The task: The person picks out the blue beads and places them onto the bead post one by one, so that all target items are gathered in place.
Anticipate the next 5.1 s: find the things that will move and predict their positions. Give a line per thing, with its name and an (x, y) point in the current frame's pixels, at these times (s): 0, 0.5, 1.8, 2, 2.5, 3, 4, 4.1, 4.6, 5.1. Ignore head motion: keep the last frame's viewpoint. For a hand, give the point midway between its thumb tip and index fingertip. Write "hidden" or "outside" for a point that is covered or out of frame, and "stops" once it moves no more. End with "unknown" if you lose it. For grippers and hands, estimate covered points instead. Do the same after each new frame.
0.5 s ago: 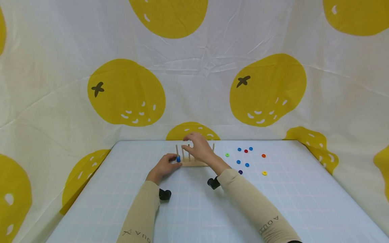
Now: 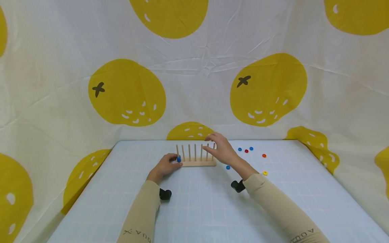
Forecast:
blue ring bead: (251, 148) (251, 148) (251, 148) (251, 148) (252, 150) (251, 152) (248, 144) (248, 144) (241, 145) (237, 145)
right hand: (203, 145) (228, 146) (253, 147) (253, 148) (252, 153) (253, 154) (249, 147) (248, 146) (241, 147) (237, 147)

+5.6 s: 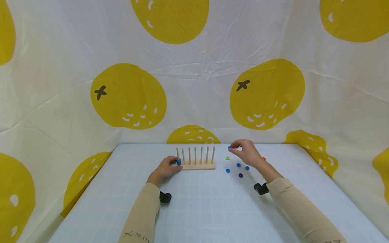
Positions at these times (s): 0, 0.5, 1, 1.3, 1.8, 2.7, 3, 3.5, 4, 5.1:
blue ring bead: (230, 148) (219, 148) (209, 147) (203, 147) (192, 147) (178, 147) (177, 147) (177, 148) (177, 151) (179, 159)
right hand: (229, 150) (218, 151) (208, 150) (202, 150) (191, 150) (176, 150) (175, 149) (175, 149) (175, 153) (187, 149)

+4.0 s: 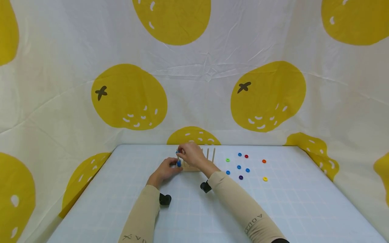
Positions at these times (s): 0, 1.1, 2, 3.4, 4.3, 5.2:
blue ring bead: (177, 153) (179, 160) stops
blue ring bead: (247, 170) (247, 170) (247, 170) (248, 170) (247, 170) (246, 161)
right hand: (176, 154) (187, 151) (226, 154) (249, 172) (248, 172) (246, 164)

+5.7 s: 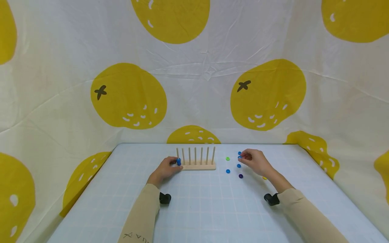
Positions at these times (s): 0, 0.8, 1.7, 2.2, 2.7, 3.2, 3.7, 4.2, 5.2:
blue ring bead: (239, 157) (225, 153) (204, 147) (196, 146) (187, 145) (182, 145) (178, 147) (178, 150) (179, 158)
right hand: (240, 160) (224, 157) (203, 150) (194, 149) (185, 148) (180, 148) (176, 149) stops

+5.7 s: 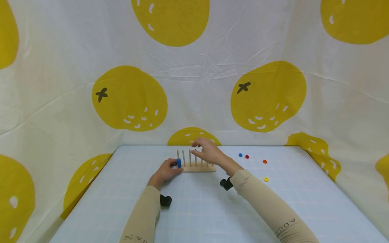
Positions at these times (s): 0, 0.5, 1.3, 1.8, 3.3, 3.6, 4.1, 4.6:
blue ring bead: (240, 155) (240, 155) (240, 155) (240, 155) (240, 150) (241, 148) (239, 146) (235, 146)
right hand: (190, 151) (209, 149) (237, 150) (242, 152) (241, 153) (242, 150) (239, 148) (235, 148)

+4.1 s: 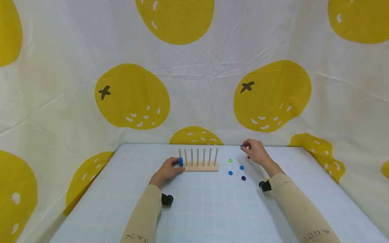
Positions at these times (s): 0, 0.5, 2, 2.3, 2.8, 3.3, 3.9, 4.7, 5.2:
blue ring bead: (242, 146) (238, 146) (208, 148) (201, 148) (193, 147) (185, 148) (180, 147) (179, 151) (179, 155)
right hand: (242, 148) (238, 148) (207, 151) (200, 151) (192, 150) (183, 151) (178, 150) stops

